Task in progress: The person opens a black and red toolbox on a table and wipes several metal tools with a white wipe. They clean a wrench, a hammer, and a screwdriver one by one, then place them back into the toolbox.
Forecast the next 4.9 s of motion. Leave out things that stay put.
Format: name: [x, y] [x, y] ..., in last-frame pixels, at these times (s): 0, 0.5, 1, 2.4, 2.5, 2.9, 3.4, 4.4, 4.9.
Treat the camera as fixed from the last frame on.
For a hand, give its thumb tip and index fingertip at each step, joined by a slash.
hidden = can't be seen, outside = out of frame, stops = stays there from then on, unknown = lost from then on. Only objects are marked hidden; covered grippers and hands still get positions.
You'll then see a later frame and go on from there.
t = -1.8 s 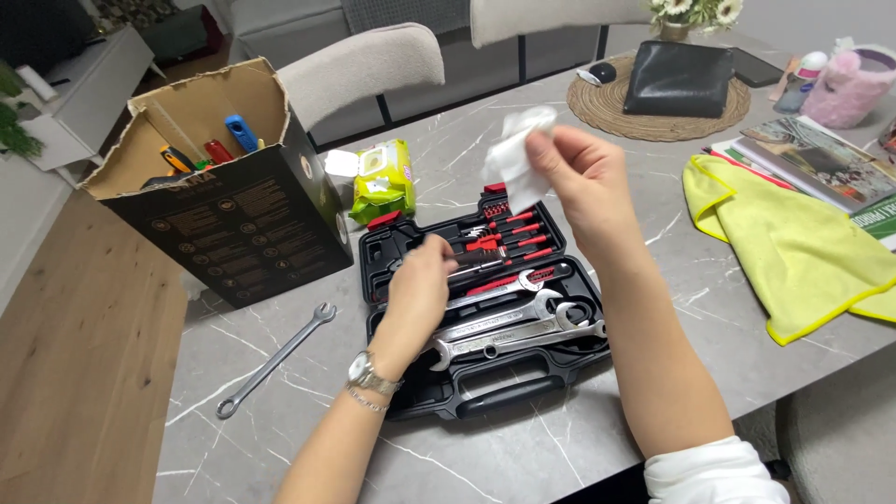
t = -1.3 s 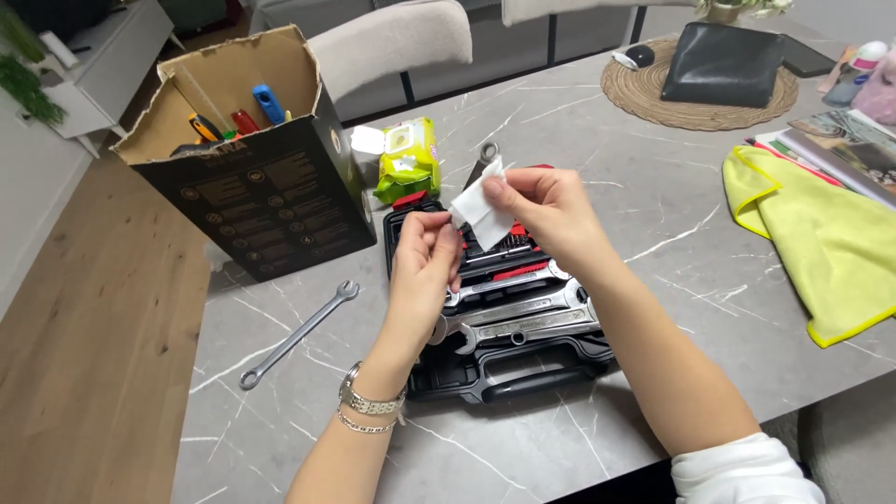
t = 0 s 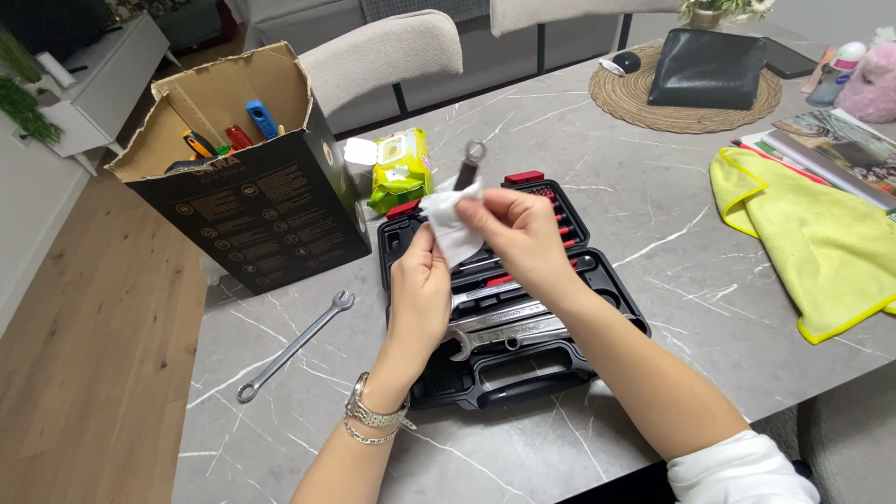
white wet wipe: [452, 221] [443, 228] [443, 221] [442, 225] [452, 224] [514, 140] [490, 163] [460, 208] [477, 185]
wrench with dark red handle: [459, 193] [451, 197] [460, 202] [451, 203] [455, 201] [444, 208] [444, 212] [457, 206] [454, 230]
left hand: [436, 236]/[457, 236] [431, 237]/[433, 233] [447, 242]/[437, 241] [442, 240]/[434, 240] [443, 241]/[436, 237] [422, 233]/[433, 258] [414, 236]/[432, 267] [444, 241]/[460, 281] [437, 238]/[436, 287]
right hand: [453, 200]/[445, 208] [450, 222]/[453, 237] [448, 224]/[453, 246] [450, 225]/[440, 241] [460, 209]/[448, 225] [511, 149]/[499, 141] [510, 172]/[482, 167] [462, 217]/[454, 226] [479, 195]/[464, 229]

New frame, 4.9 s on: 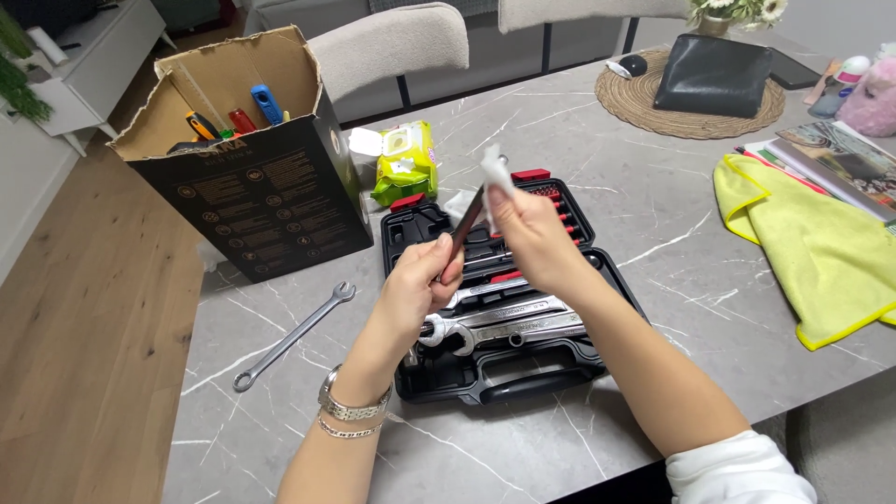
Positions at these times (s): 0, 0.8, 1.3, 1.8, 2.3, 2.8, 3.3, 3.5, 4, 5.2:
white wet wipe: [490, 179] [476, 186] [486, 177] [449, 220] [534, 145] [523, 165] [518, 168] [522, 168] [500, 158] [504, 224]
left hand: [449, 231]/[445, 280] [442, 226]/[433, 268] [448, 230]/[439, 271] [443, 230]/[430, 269] [443, 230]/[422, 266] [433, 228]/[413, 264] [436, 230]/[417, 267] [441, 233]/[423, 269] [436, 232]/[419, 268] [430, 237]/[405, 273]
right hand: [493, 189]/[473, 223] [485, 198]/[483, 230] [490, 207]/[484, 226] [467, 247]/[459, 245] [545, 168]/[530, 160] [534, 162]/[523, 193] [535, 165]/[521, 167] [529, 158]/[526, 137] [532, 158]/[513, 143] [509, 206]/[503, 173]

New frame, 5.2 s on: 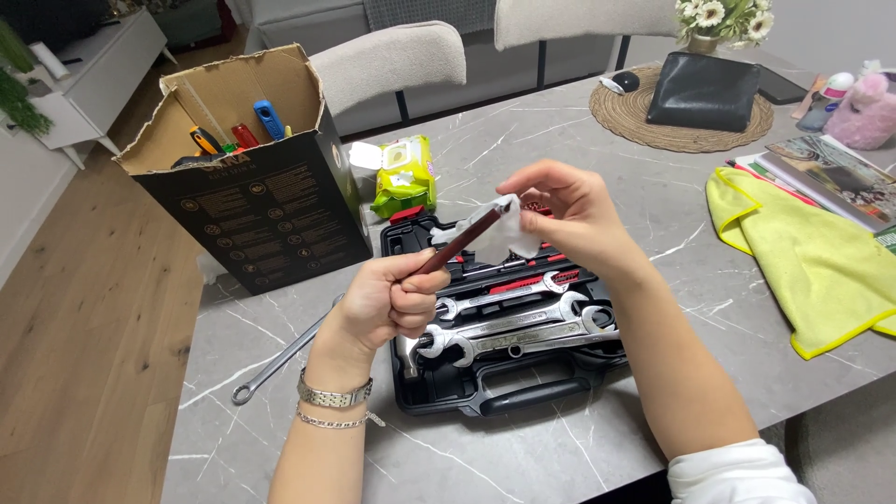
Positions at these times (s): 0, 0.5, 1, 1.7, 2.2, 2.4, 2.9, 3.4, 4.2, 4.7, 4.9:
white wet wipe: [501, 235] [521, 240] [501, 259] [524, 256] [500, 256] [501, 262] [524, 240] [502, 261] [482, 199] [506, 226] [537, 227]
wrench with dark red handle: [458, 244] [460, 251] [446, 256] [488, 269] [448, 257] [444, 256] [490, 248] [450, 260] [461, 236] [472, 259] [484, 247]
left hand: [429, 248]/[404, 284] [435, 252]/[412, 285] [422, 246]/[427, 291] [479, 275]/[489, 308] [435, 245]/[444, 289] [429, 243]/[440, 292] [473, 253]/[478, 304] [435, 252]/[441, 301] [443, 235]/[450, 277] [458, 250]/[460, 306] [458, 249]/[465, 305]
right hand: [506, 218]/[500, 186] [508, 220]/[509, 210] [503, 248]/[505, 235] [515, 219]/[500, 218] [506, 240]/[502, 229] [506, 234]/[504, 225] [522, 203]/[510, 202] [506, 235]/[502, 227] [520, 171]/[496, 173] [520, 184]/[523, 236] [575, 149]/[533, 199]

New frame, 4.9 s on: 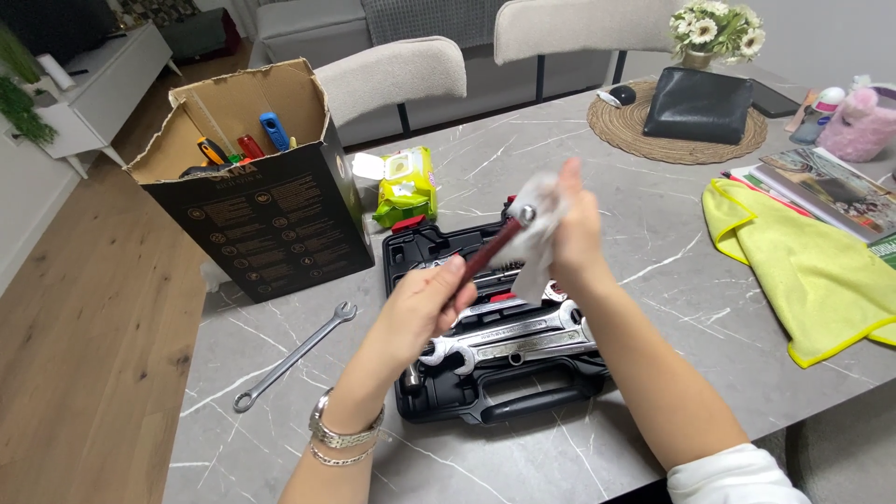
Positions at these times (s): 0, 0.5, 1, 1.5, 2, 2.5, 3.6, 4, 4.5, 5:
white wet wipe: [536, 235] [480, 228] [494, 230] [459, 264] [468, 310] [491, 253] [483, 239] [498, 220] [490, 205] [480, 195]
wrench with dark red handle: [484, 255] [467, 230] [501, 240] [491, 195] [422, 252] [401, 236] [488, 248] [469, 228] [469, 224] [466, 233]
left hand: [459, 257]/[467, 311] [449, 239]/[467, 287] [486, 271]/[497, 306] [471, 266]/[486, 241] [384, 216]/[413, 232] [345, 208]/[381, 221] [483, 269]/[496, 293] [457, 250]/[473, 280] [455, 242]/[474, 268] [457, 242]/[476, 270]
right hand: [573, 160]/[533, 208] [494, 211]/[469, 221] [538, 183]/[513, 202] [478, 237]/[450, 237] [454, 255]/[476, 305] [500, 222]/[500, 216] [511, 205]/[496, 244] [515, 194]/[518, 228] [509, 196]/[485, 192] [480, 216]/[482, 191]

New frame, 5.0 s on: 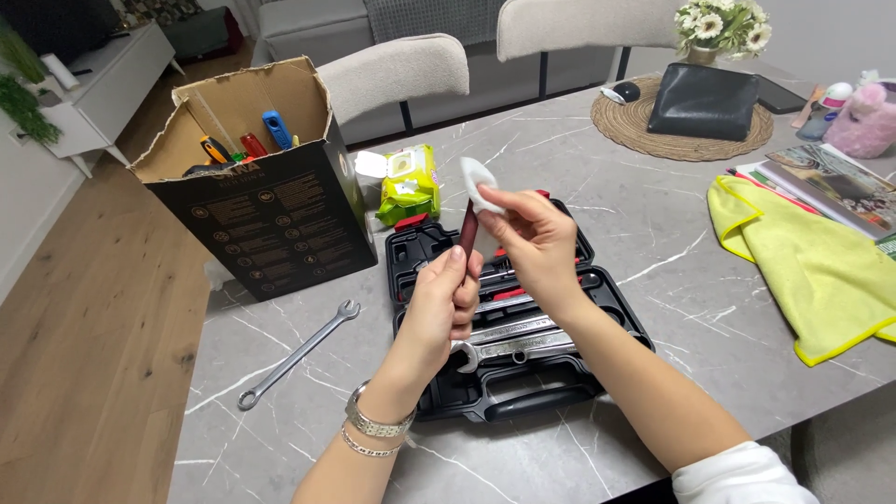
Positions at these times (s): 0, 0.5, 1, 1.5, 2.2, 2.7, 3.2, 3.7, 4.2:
white wet wipe: [482, 193] [469, 210] [469, 211] [484, 193] [452, 216] [458, 219] [519, 229] [481, 212] [460, 228]
wrench with dark red handle: [468, 232] [469, 235] [473, 235] [473, 238] [457, 227] [460, 233] [425, 219] [460, 230] [460, 228]
left hand: [459, 241]/[478, 269] [456, 249]/[472, 282] [457, 250]/[467, 286] [455, 253]/[470, 285] [442, 254]/[446, 244] [452, 257]/[455, 245] [413, 245]/[415, 235] [456, 262]/[457, 252] [452, 259]/[452, 256]
right hand: [481, 215]/[484, 190] [483, 220]/[476, 209] [490, 220]/[478, 215] [487, 216]/[476, 207] [459, 247]/[441, 240] [464, 242]/[449, 239] [527, 214]/[498, 212] [470, 227]/[488, 189] [463, 241]/[449, 240]

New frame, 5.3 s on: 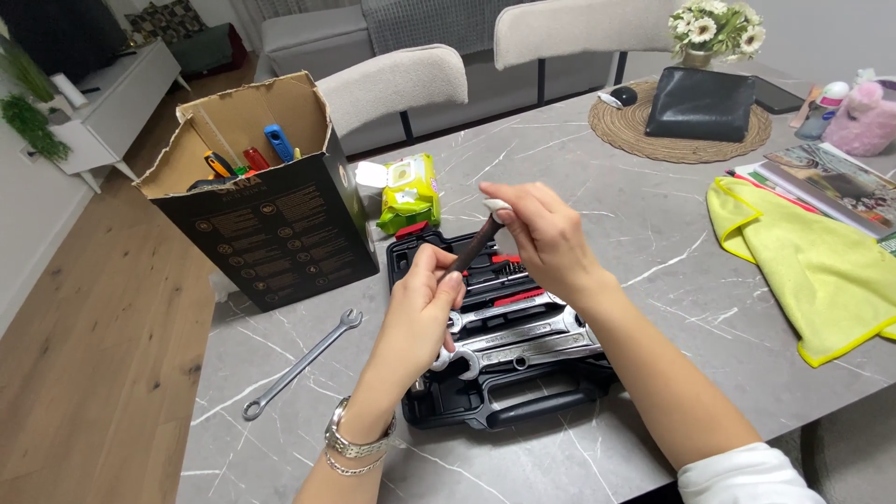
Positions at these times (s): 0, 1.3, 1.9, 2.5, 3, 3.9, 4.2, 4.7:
white wet wipe: [500, 217] [514, 213] [516, 200] [524, 190] [534, 187] [551, 191] [551, 190] [580, 179]
wrench with dark red handle: [473, 248] [453, 248] [432, 249] [295, 315] [289, 342] [297, 352] [295, 355] [292, 360]
left hand: [454, 274]/[461, 269] [435, 271]/[441, 267] [409, 271]/[417, 266] [272, 329]/[280, 330] [273, 354]/[275, 352] [284, 367]/[280, 366] [281, 369]/[278, 366] [435, 338]/[438, 311]
right hand: [499, 209]/[480, 193] [505, 217]/[515, 206] [523, 195]/[525, 187] [538, 189]/[521, 173] [545, 181]/[530, 166] [551, 173]/[545, 151] [550, 173]/[546, 151] [582, 156]/[579, 136]

